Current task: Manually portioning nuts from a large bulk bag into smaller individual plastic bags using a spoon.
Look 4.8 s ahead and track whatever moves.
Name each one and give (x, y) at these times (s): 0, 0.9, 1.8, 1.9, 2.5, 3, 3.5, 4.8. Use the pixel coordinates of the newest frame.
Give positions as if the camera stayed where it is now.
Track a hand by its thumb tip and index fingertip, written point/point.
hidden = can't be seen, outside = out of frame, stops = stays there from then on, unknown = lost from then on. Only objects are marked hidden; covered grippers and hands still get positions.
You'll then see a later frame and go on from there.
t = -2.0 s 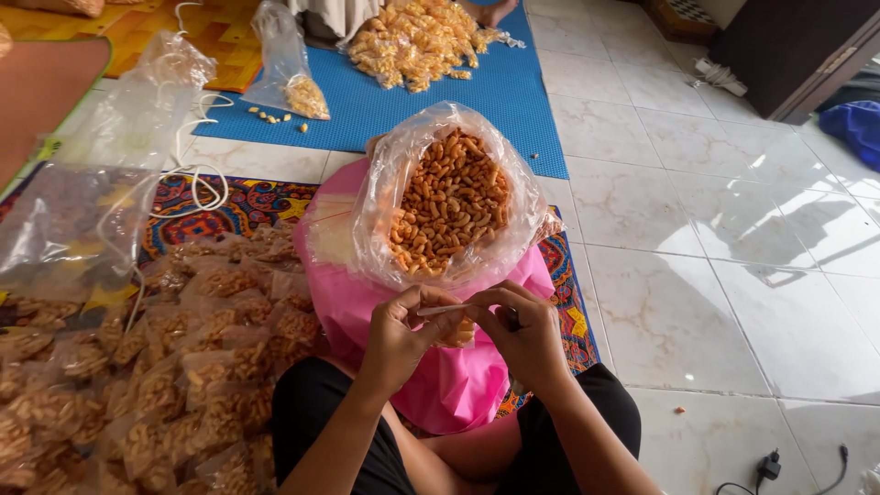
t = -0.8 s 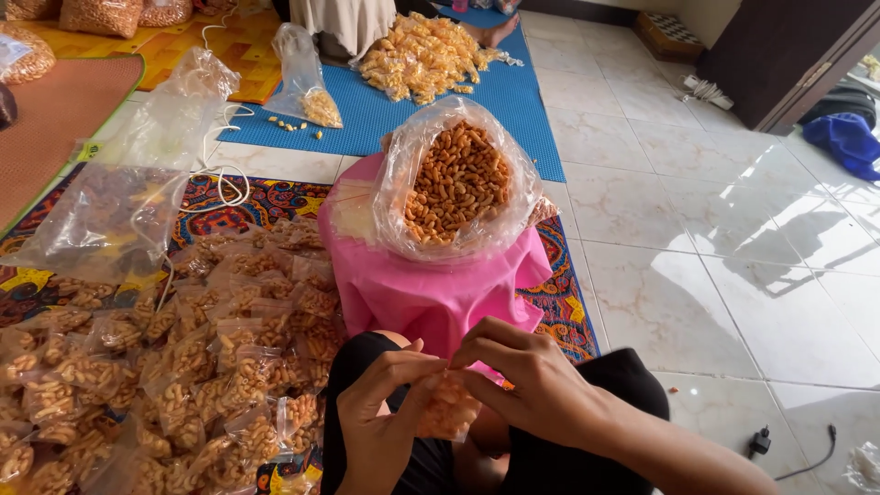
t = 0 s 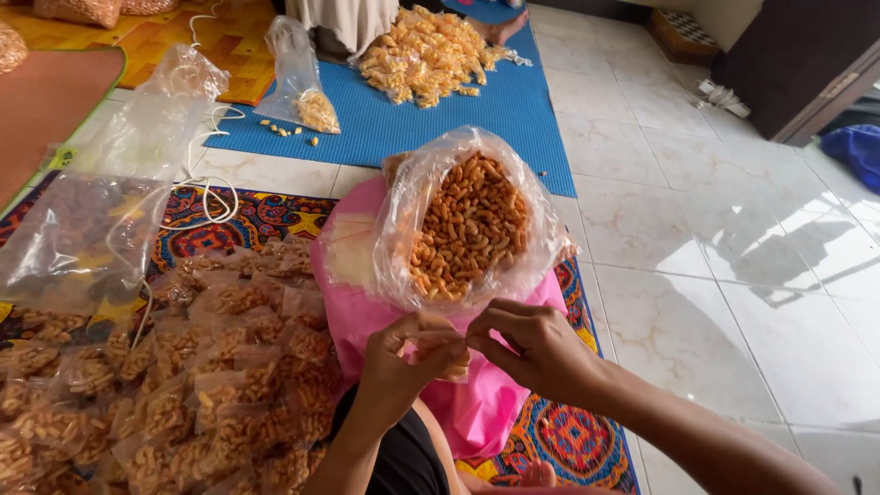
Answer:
small filled zip bag of nuts: (443, 355) (343, 352) hidden hidden hidden hidden hidden hidden
metal spoon: hidden hidden (522, 221) (523, 225) (510, 223) (510, 238) (517, 214) hidden
small clear zip bag with red strip: hidden hidden hidden hidden hidden hidden (362, 230) (466, 230)
left hand: (460, 353)/(457, 340) (327, 324)/(337, 318) (374, 280)/(369, 291) (371, 257)/(360, 254) (481, 340)/(468, 328) (393, 305)/(394, 308) (351, 227)/(344, 227) (443, 218)/(448, 219)
right hand: (479, 342)/(477, 343) (498, 285)/(489, 280) (572, 224)/(557, 222) (561, 230)/(551, 227) (550, 232)/(542, 231) (549, 240)/(540, 241) (543, 212)/(536, 216) (501, 198)/(499, 196)

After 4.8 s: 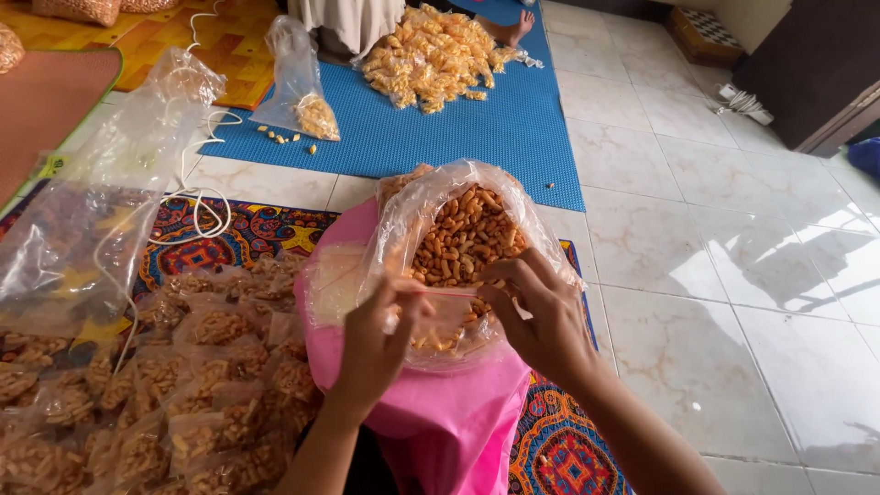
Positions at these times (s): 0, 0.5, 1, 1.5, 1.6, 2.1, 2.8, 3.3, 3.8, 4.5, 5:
metal spoon: hidden hidden hidden hidden hidden (560, 349) hidden hidden (523, 249) (480, 264) (526, 233)
small clear zip bag with red strip: (443, 316) (448, 312) (451, 273) (436, 297) (440, 301) (446, 322) (448, 321) (437, 319) (426, 306) (411, 283) (442, 286)
left hand: (417, 297)/(424, 294) (441, 299)/(428, 268) (449, 304)/(454, 311) (449, 308)/(444, 320) (452, 307)/(447, 319) (449, 317)/(448, 334) (452, 311)/(473, 299) (431, 303)/(452, 292) (415, 304)/(426, 279) (403, 273)/(411, 254) (441, 262)/(450, 249)
right hand: (485, 286)/(483, 281) (480, 291)/(477, 292) (457, 306)/(459, 305) (457, 317)/(454, 302) (462, 317)/(455, 303) (477, 315)/(466, 311) (464, 322)/(463, 310) (477, 297)/(466, 293) (558, 243)/(540, 245) (543, 251)/(525, 250) (602, 220)/(580, 218)

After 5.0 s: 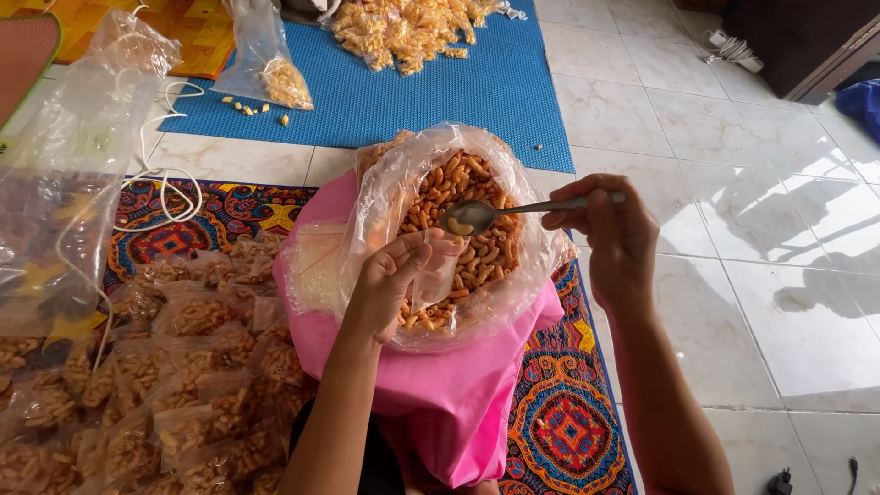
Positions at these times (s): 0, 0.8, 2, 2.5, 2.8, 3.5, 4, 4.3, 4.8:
metal spoon: (520, 209) (522, 264) (540, 198) (516, 210) (515, 209) (482, 275) (482, 258) (535, 208) (534, 204)
small clear zip bag with red strip: (433, 269) (428, 263) (443, 258) (449, 250) (447, 249) (390, 252) (390, 254) (428, 253) (442, 255)
left hand: (430, 244)/(438, 229) (416, 251)/(419, 229) (437, 228)/(448, 223) (438, 233)/(449, 229) (436, 235)/(448, 223) (368, 241)/(379, 219) (363, 243)/(375, 222) (411, 237)/(424, 219) (430, 232)/(440, 220)
right hand: (602, 190)/(577, 189) (564, 216)/(553, 234) (639, 171)/(606, 164) (586, 182)/(559, 178) (591, 188)/(559, 192) (520, 243)/(502, 261) (558, 241)/(532, 247) (642, 203)/(611, 205) (629, 203)/(592, 195)

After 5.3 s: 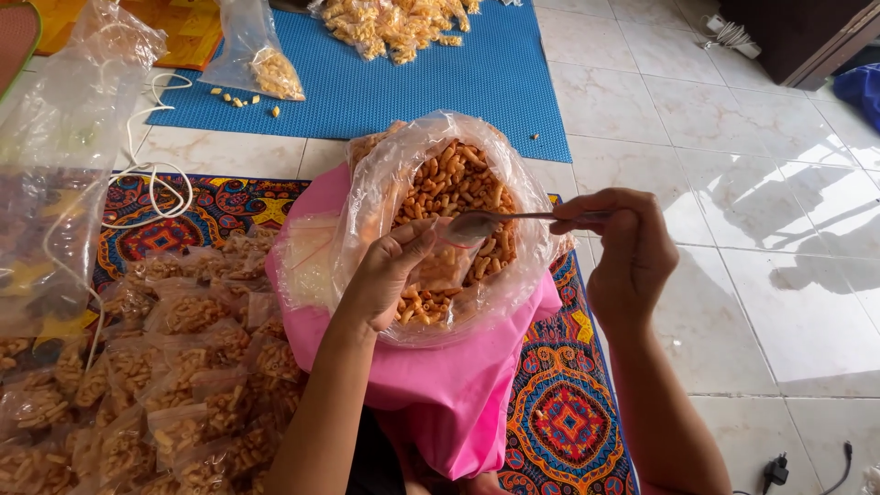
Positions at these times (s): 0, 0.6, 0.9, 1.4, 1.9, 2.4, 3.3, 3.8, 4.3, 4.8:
metal spoon: (521, 216) (514, 258) (470, 261) (463, 250) (533, 205) (505, 213) (509, 243) (501, 267) (510, 214) (521, 248)
small clear zip bag with red strip: (441, 256) (381, 243) (378, 241) (367, 233) (424, 257) (431, 262) (391, 270) (366, 268) stops
left hand: (428, 235)/(442, 225) (334, 219)/(365, 203) (336, 222)/(359, 200) (326, 217)/(343, 192) (401, 237)/(416, 221) (408, 244)/(420, 230) (360, 261)/(383, 236) (322, 250)/(348, 226) (318, 253)/(344, 228) (328, 254)/(351, 229)
right hand: (625, 208)/(579, 205) (598, 216)/(565, 233) (527, 233)/(509, 247) (520, 238)/(501, 249) (643, 201)/(609, 203) (604, 209)/(563, 208) (548, 236)/(533, 241) (561, 217)/(538, 232) (564, 188)/(544, 197) (564, 222)/(540, 238)

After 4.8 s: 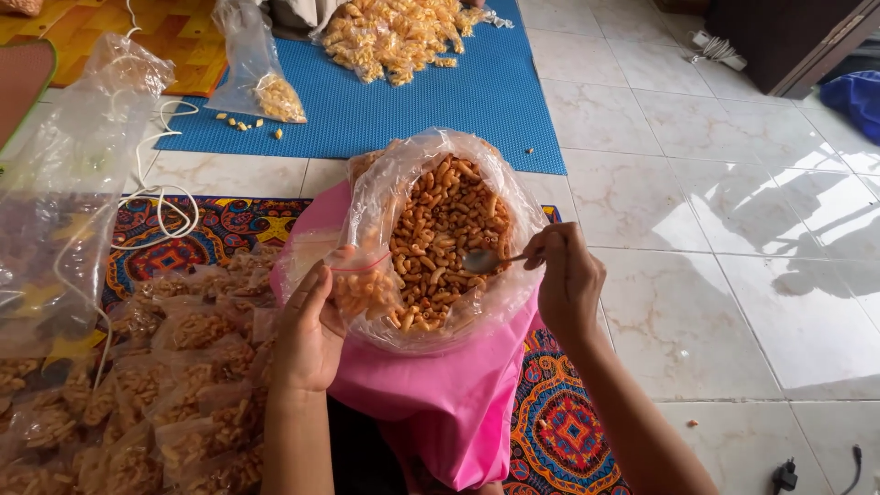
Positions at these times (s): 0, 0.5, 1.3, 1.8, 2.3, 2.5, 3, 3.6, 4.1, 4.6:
metal spoon: (512, 258) (473, 270) (520, 217) (513, 214) (510, 222) (507, 228) (508, 245) (477, 265) (484, 243) (495, 228)
small clear zip bag with red strip: (363, 282) (351, 276) (431, 271) (431, 273) (438, 275) (440, 278) (441, 280) (387, 259) (377, 272) (410, 280)
left hand: (326, 269)/(348, 246) (318, 263)/(333, 235) (415, 239)/(432, 227) (415, 243)/(433, 237) (416, 248)/(435, 241) (422, 248)/(442, 238) (421, 251)/(444, 241) (352, 239)/(379, 217) (360, 248)/(378, 227) (391, 250)/(409, 239)
right hand: (551, 232)/(529, 248) (523, 255)/(501, 261) (611, 202)/(581, 204) (591, 217)/(559, 212) (599, 220)/(563, 215) (592, 214)/(559, 217) (585, 230)/(553, 233) (522, 238)/(509, 250) (554, 226)/(527, 226) (585, 208)/(548, 208)

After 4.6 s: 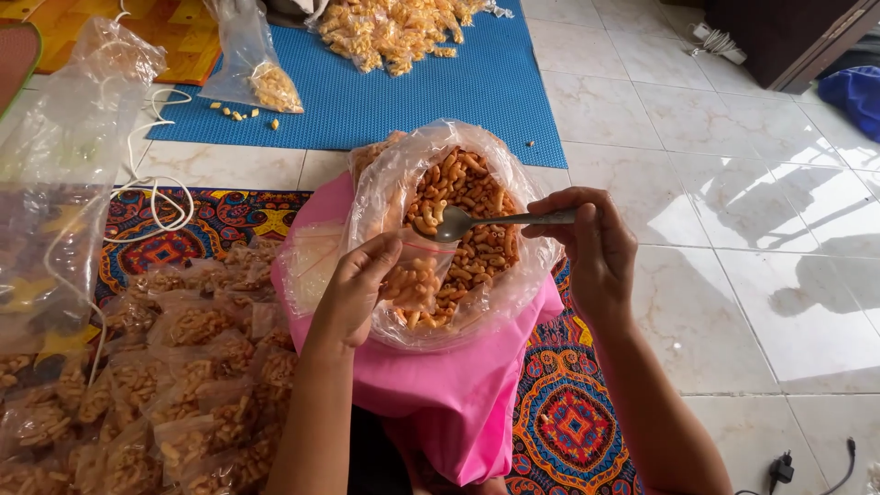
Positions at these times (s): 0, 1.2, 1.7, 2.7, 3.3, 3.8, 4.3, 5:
metal spoon: (502, 220) (496, 237) (496, 247) (519, 225) (514, 232) (510, 239) (480, 240) (516, 225)
small clear zip bag with red strip: (414, 272) (437, 272) (390, 257) (414, 263) (436, 288) (399, 265) (389, 265) (414, 275)
left hand: (395, 242)/(413, 232) (414, 245)/(437, 230) (363, 238)/(383, 216) (404, 244)/(415, 226) (415, 259)/(431, 255) (373, 242)/(394, 224) (367, 241)/(382, 223) (400, 252)/(415, 233)
right hand: (593, 201)/(555, 200) (591, 212)/(554, 218) (564, 213)/(541, 229) (611, 216)/(581, 221) (616, 236)/(575, 226) (584, 221)/(551, 228) (534, 231)/(512, 234) (601, 217)/(573, 214)

